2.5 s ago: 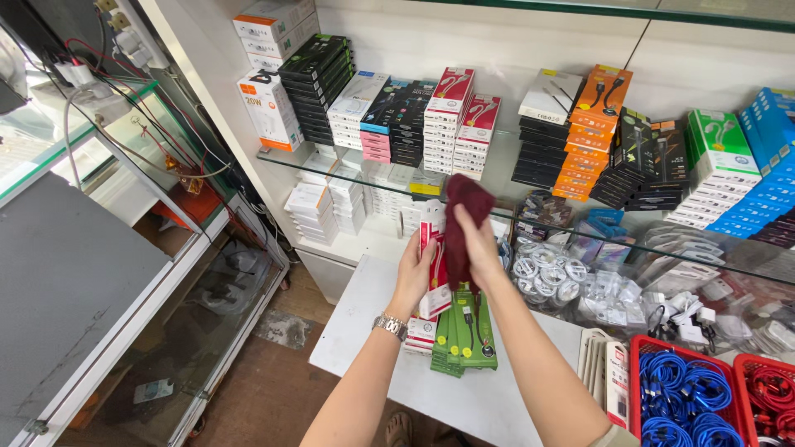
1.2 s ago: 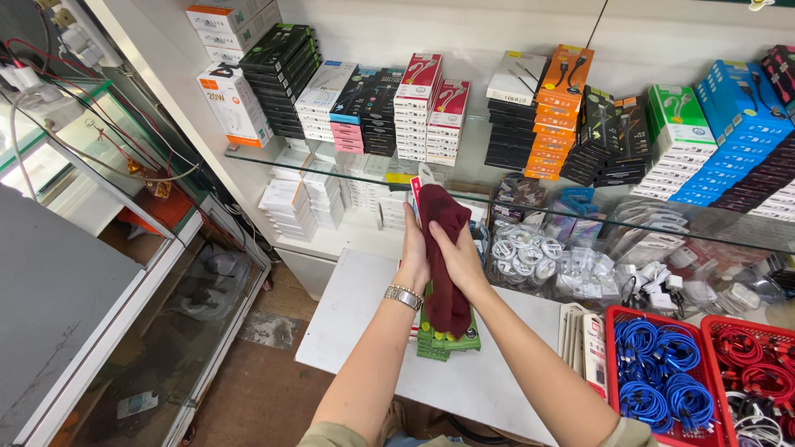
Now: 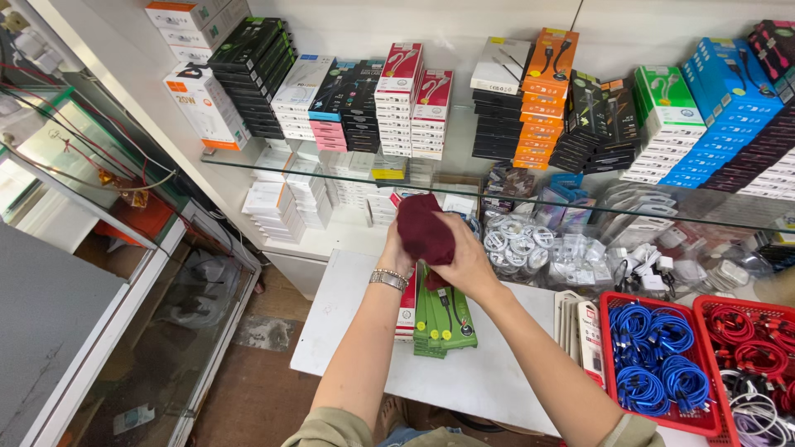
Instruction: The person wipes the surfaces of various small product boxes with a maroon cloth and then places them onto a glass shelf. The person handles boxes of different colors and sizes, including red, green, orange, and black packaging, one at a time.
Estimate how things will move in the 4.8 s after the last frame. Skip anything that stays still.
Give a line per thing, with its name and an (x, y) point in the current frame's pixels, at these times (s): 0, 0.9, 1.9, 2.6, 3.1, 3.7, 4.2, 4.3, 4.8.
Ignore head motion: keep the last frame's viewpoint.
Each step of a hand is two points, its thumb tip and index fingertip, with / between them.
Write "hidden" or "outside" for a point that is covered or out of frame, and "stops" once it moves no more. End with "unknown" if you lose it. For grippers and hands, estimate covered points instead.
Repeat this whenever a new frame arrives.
maroon cloth: (424, 232) (492, 318) (492, 318) (492, 318) (491, 306) (448, 233) (478, 200) (460, 216) (470, 216)
red and white cable box: (397, 205) (437, 197) (426, 75) stops
red and white cable box: (406, 304) (406, 304) (406, 304) (406, 304) (402, 280) (414, 244) (428, 247) (437, 234) (444, 232)
left hand: (399, 202)/(424, 203) (426, 192)/(426, 181) (413, 146)/(411, 103) (413, 270)/(384, 261) (412, 292)/(382, 279) (412, 239)/(411, 229) (438, 248)/(434, 228) (438, 254)/(439, 223) (444, 249)/(451, 209)
right hand: (427, 261)/(436, 214) (449, 223)/(450, 202) (429, 117)/(436, 92) (466, 249)/(470, 239) (477, 344)/(475, 294) (445, 246)/(463, 215) (466, 188)/(483, 183) (465, 191)/(473, 186) (479, 191)/(484, 185)

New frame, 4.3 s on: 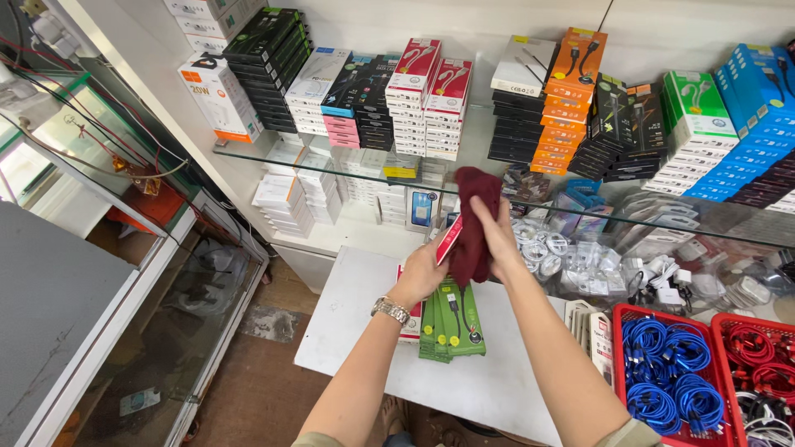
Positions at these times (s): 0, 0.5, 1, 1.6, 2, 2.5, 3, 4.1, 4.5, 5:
maroon cloth: (473, 223) (483, 224) (485, 230) (495, 235) (500, 206) (501, 231) (483, 223) (457, 237) (510, 288) (501, 327)
red and white cable box: (448, 240) (459, 239) (463, 197) (436, 221) (479, 242) (467, 217) (456, 223) (423, 206) (441, 230) (448, 181)
left hand: (450, 262)/(452, 231) (456, 258)/(466, 218) (464, 208)/(459, 198) (400, 208)/(433, 200) (477, 217)/(484, 210) (471, 205)/(449, 186) (443, 202)/(466, 193) (410, 205)/(446, 204) (407, 198)/(443, 197) (425, 149)/(438, 154)
right hand: (481, 201)/(489, 196) (496, 201)/(501, 194) (482, 217)/(493, 200) (488, 225)/(514, 207) (498, 207)/(515, 188) (494, 230)/(485, 217) (485, 233)/(496, 211) (464, 282)/(482, 237) (501, 304)/(527, 281) (459, 223)/(463, 196)

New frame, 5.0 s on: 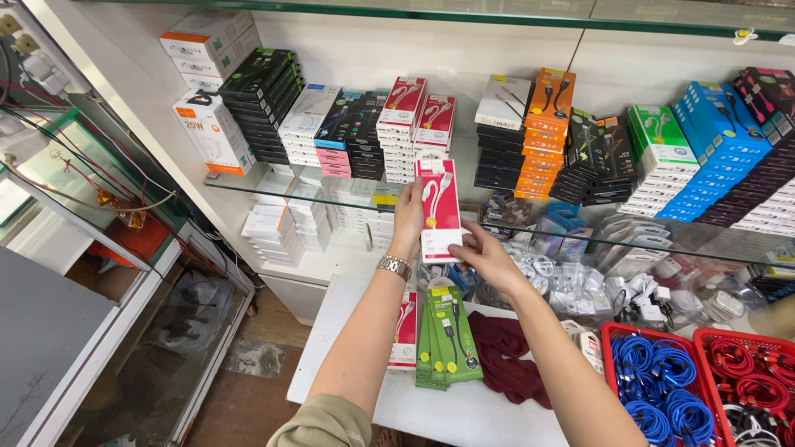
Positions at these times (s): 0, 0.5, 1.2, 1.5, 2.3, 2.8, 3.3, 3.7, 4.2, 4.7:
maroon cloth: (507, 356) (507, 356) (507, 356) (507, 356) (496, 361) (507, 308) (493, 250) (498, 252) (506, 253) (485, 241)
red and white cable box: (439, 209) (430, 117) (437, 108) stops
red and white cable box: (404, 330) (404, 330) (404, 330) (404, 330) (398, 323) (395, 287) (467, 274) (489, 252) (490, 245) (458, 255)
left hand: (416, 179)/(428, 183) (374, 114)/(362, 108) (391, 112)/(383, 98) (378, 135)/(372, 120) (413, 329)/(383, 311) (403, 270)/(395, 261) (453, 233)/(470, 241) (505, 256)/(493, 260) (499, 252)/(492, 251) (468, 236)/(454, 225)
right hand: (451, 249)/(454, 223) (430, 140)/(450, 127) (427, 128)/(455, 112) (438, 141)/(462, 126) (472, 362)/(470, 312) (511, 300)/(523, 277) (494, 235)/(516, 215) (512, 230)/(520, 213) (520, 226)/(527, 214) (488, 236)/(507, 220)

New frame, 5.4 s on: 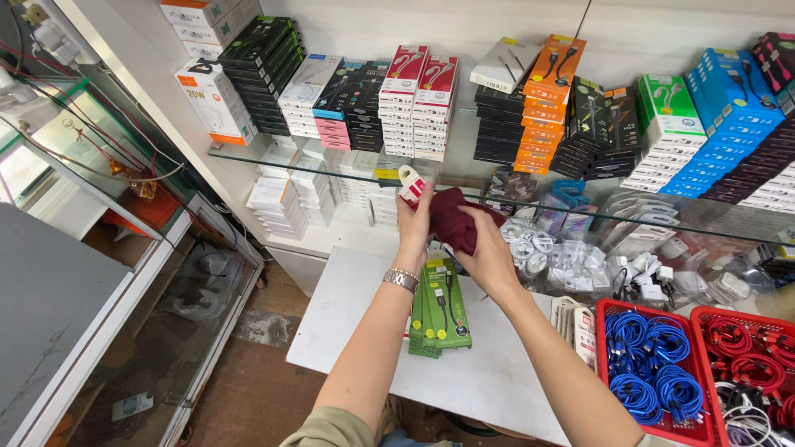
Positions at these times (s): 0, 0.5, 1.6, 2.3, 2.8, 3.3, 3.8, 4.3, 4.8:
maroon cloth: (456, 221) (474, 192) (465, 224) (489, 317) stops
red and white cable box: (415, 195) (462, 246) (417, 219) (427, 208) (432, 82) (435, 58) (438, 68) stops
left hand: (423, 184)/(407, 182) (446, 195)/(467, 198) (399, 211)/(425, 217) (412, 189)/(414, 184) (407, 104)/(400, 77) (412, 84)/(414, 71) (414, 108)/(408, 74) (410, 263)/(384, 253) (399, 288)/(383, 275)
right hand: (455, 250)/(466, 209) (465, 199)/(490, 176) (457, 230)/(483, 202) (461, 231)/(455, 221) (431, 114)/(450, 97) (425, 92)/(436, 72) (431, 107)/(442, 84) (462, 224)/(463, 215) (468, 337)/(467, 299)

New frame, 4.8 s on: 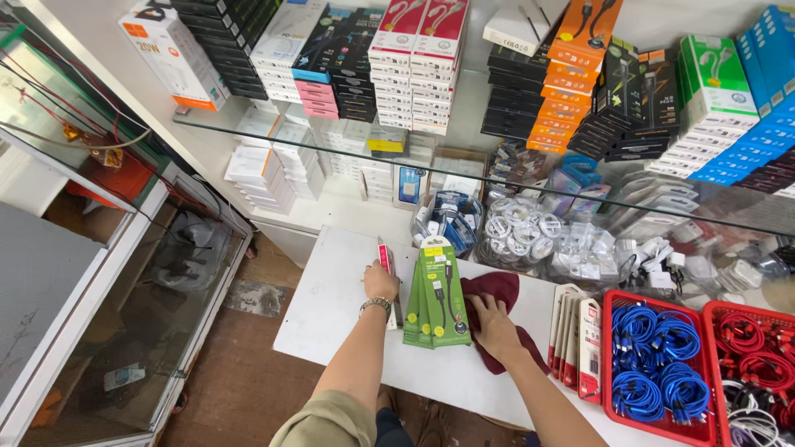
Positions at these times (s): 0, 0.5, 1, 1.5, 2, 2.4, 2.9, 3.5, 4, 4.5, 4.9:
maroon cloth: (496, 310) (473, 203) (497, 206) (463, 213) (471, 227) (497, 231) (480, 203) (494, 322) stops
red and white cable box: (388, 276) (450, 236) (474, 218) (432, 187) (435, 190) (428, 214) (475, 262) (436, 227) (441, 67) (446, 25) (444, 28)
left hand: (397, 278)/(380, 263) (459, 239)/(460, 208) (472, 238)/(477, 211) (411, 178)/(449, 176) (418, 178)/(458, 175) (378, 216)/(409, 193) (443, 196)/(484, 196) (434, 195)/(428, 196) (415, 56)/(395, 26) (430, 48)/(430, 24) (430, 42)/(424, 3)
right hand: (470, 332)/(470, 292) (467, 218)/(495, 178) (503, 192)/(526, 171) (456, 248)/(478, 212) (461, 250)/(487, 213) (494, 244)/(517, 221) (475, 228)/(501, 191) (490, 275)/(514, 253) (441, 121)/(459, 92) (440, 61)/(457, 30) (441, 62)/(463, 31)

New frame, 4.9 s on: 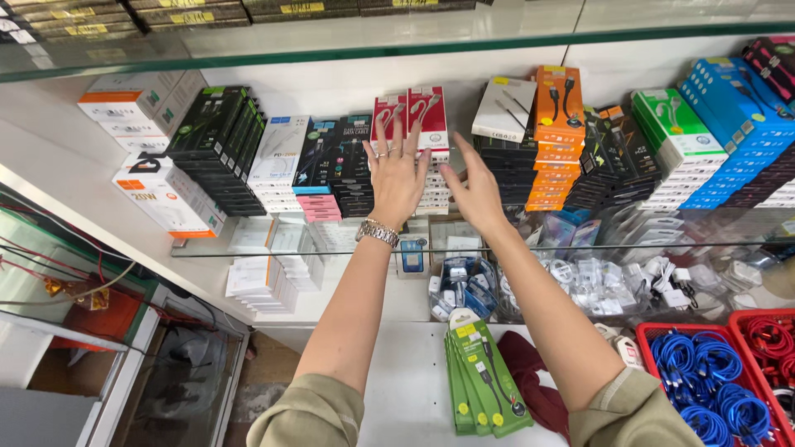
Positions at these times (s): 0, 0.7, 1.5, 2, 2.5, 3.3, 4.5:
maroon cloth: (532, 379) (532, 379) (532, 379) (559, 385) (561, 394) stops
stack of green cable boxes: (484, 376) (471, 374) (416, 368) (404, 356) stops
stack of black boxes topped by a white box: (504, 142) (504, 142) (504, 142) (504, 142) (504, 142) (500, 140) (519, 292)
left hand: (427, 153)/(415, 122) (444, 320)/(418, 329) (403, 351)/(417, 360) (434, 313)/(418, 293) (495, 219)/(475, 200) (486, 197)/(471, 184) (491, 327)/(483, 307)
right hand: (442, 169)/(455, 139) (498, 321)/(481, 333) (443, 352)/(421, 362) (525, 384)/(519, 373) (525, 240)/(512, 230) (520, 227)/(515, 212) (569, 322)/(536, 309)

